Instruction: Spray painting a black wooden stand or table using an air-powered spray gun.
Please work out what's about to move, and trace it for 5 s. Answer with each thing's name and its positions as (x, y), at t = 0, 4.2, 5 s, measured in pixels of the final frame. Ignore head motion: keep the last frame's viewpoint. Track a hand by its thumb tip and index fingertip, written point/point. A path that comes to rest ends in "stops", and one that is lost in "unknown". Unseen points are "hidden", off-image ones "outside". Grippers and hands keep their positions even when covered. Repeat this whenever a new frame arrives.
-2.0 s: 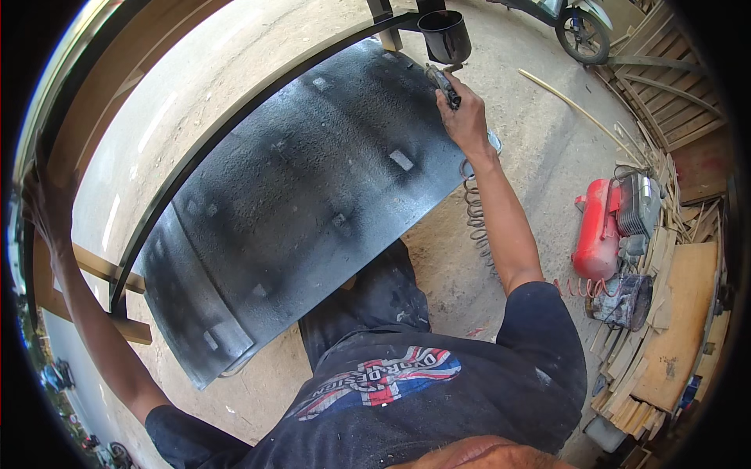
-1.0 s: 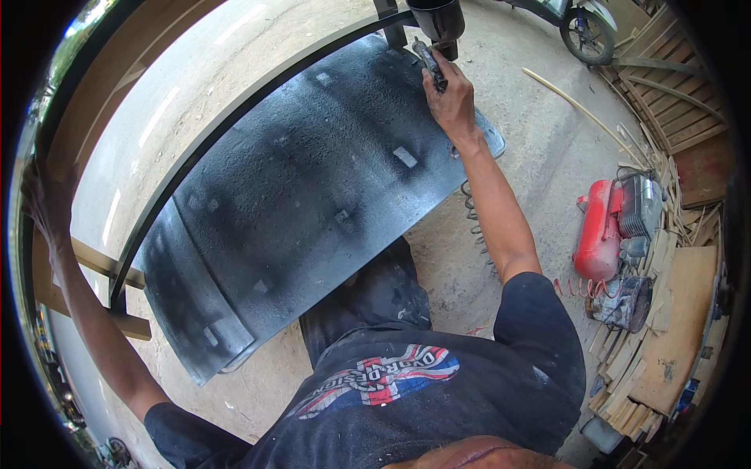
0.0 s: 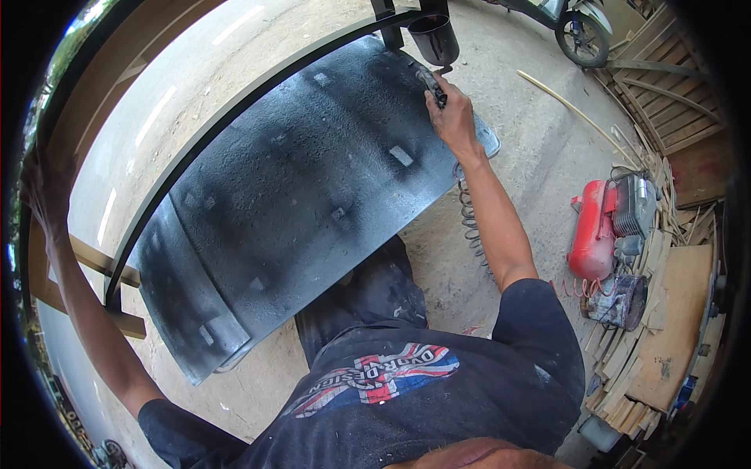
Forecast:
air spray gun with paint cup: (433, 74) (139, 298) (125, 294)
coiled air hose: (472, 225) (333, 330) (330, 327)
right hand: (429, 91)/(436, 74) (144, 311)/(133, 292) (134, 308)/(124, 289)

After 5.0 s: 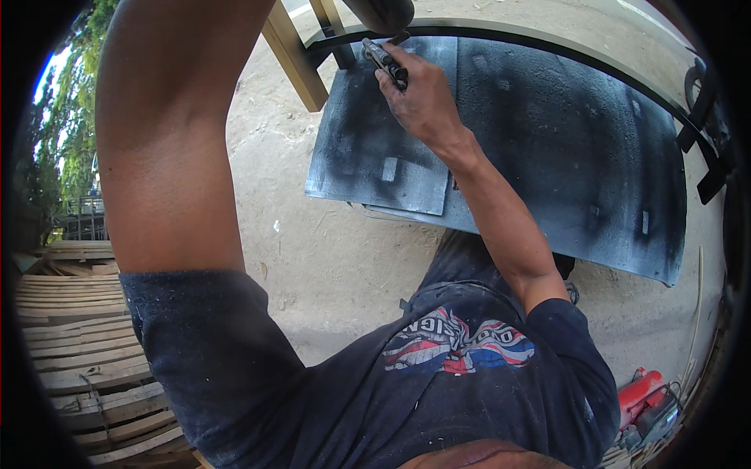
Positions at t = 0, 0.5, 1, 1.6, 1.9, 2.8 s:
air spray gun with paint cup: (384, 54) (368, 25) outside (375, 23) (377, 27) (379, 8)
right hand: (381, 74)/(385, 49) (364, 46)/(368, 19) (357, 22)/outside (371, 43)/(376, 19) (369, 46)/(376, 25) (372, 28)/outside

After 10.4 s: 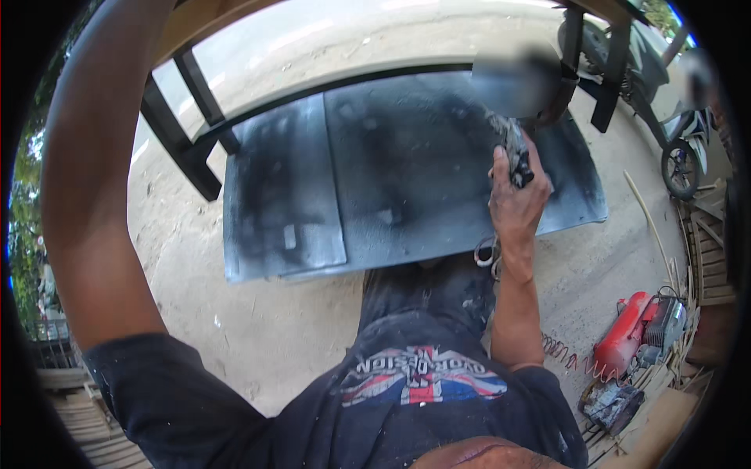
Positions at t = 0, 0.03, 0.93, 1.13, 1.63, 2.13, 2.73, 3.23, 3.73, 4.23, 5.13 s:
air spray gun with paint cup: (513, 138) (524, 148) (661, 103) (654, 89) (638, 91) (593, 70) (509, 52) (526, 50) (609, 96) (514, 83) (577, 89)
black wooden table: (381, 72) (389, 70) (429, 64) (426, 62) (421, 65) (411, 65) (390, 68) (384, 69) (390, 68) (372, 72) (387, 68)
coiled air hose: (549, 345) (552, 345) (577, 271) (580, 271) (591, 278) (582, 256) (610, 375) (598, 367) (586, 357) (588, 368) (596, 352)
right hand: (498, 150)/(507, 135) (510, 151)/(522, 136) (652, 101)/(663, 98) (646, 88)/(658, 85) (629, 97)/(642, 84) (582, 86)/(597, 61) (498, 87)/(516, 40) (506, 79)/(528, 42) (595, 107)/(612, 91) (496, 113)/(520, 71) (560, 107)/(579, 81)

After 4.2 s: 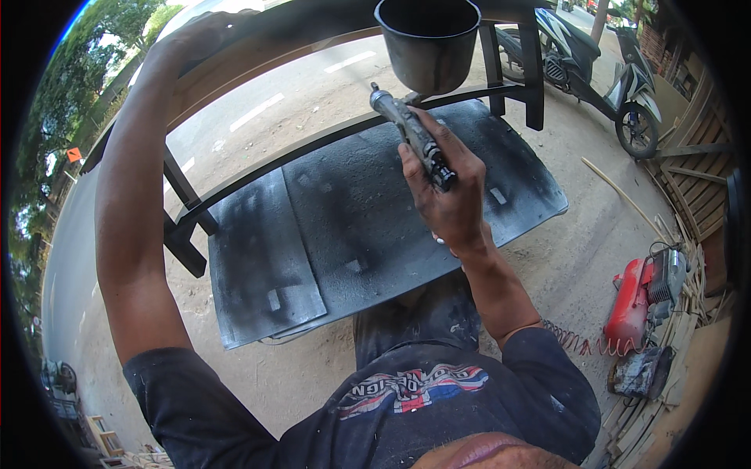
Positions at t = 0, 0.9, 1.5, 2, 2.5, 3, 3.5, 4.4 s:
air spray gun with paint cup: (411, 120) (472, 103) (565, 100) (590, 92) (582, 92) (535, 89) (495, 85) (619, 117)
black wooden table: (322, 138) (333, 133) (372, 114) (381, 116) (379, 117) (360, 119) (357, 124) (367, 121)
coiled air hose: (559, 335) (568, 321) (589, 302) (561, 220) (564, 232) (558, 231) (540, 222) (563, 252)
left hand: (232, 39)/(252, 15) (225, 31)/(242, 17) (223, 38)/(247, 19) (216, 45)/(239, 25) (217, 43)/(237, 25) (216, 39)/(236, 18) (224, 37)/(246, 15) (221, 56)/(244, 24)
right hand: (402, 147)/(414, 108) (460, 124)/(474, 95) (553, 107)/(563, 94) (582, 96)/(591, 86) (576, 99)/(585, 87) (528, 104)/(535, 82) (494, 107)/(492, 78) (607, 123)/(615, 113)

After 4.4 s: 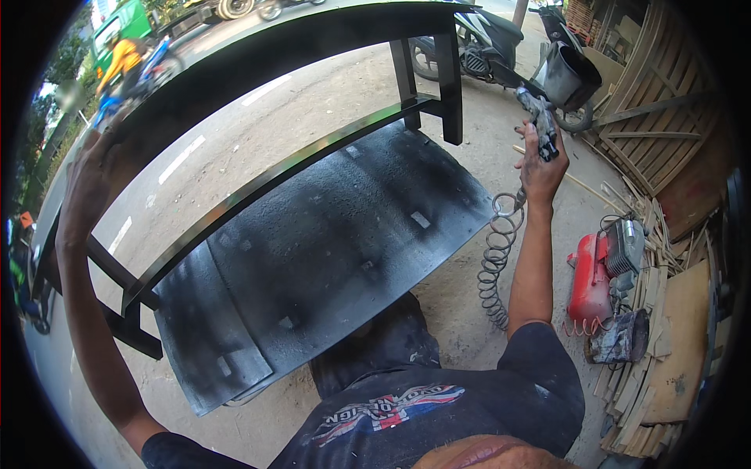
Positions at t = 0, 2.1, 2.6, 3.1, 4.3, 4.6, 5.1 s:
air spray gun with paint cup: (543, 115) (508, 196) (491, 219) (481, 205) (500, 244) (476, 288) (442, 321)
black wooden table: (258, 183) hidden hidden (292, 218) (237, 242) (212, 291) (193, 315)
coiled air hose: (493, 276) (488, 301) (483, 309) (478, 301) (463, 349) (445, 370) (416, 404)
right hand: (529, 125)/(538, 110) (500, 206)/(514, 188) (482, 229)/(491, 213) (472, 215)/(482, 201) (483, 256)/(498, 236) (463, 293)/(479, 267) (426, 338)/(438, 307)

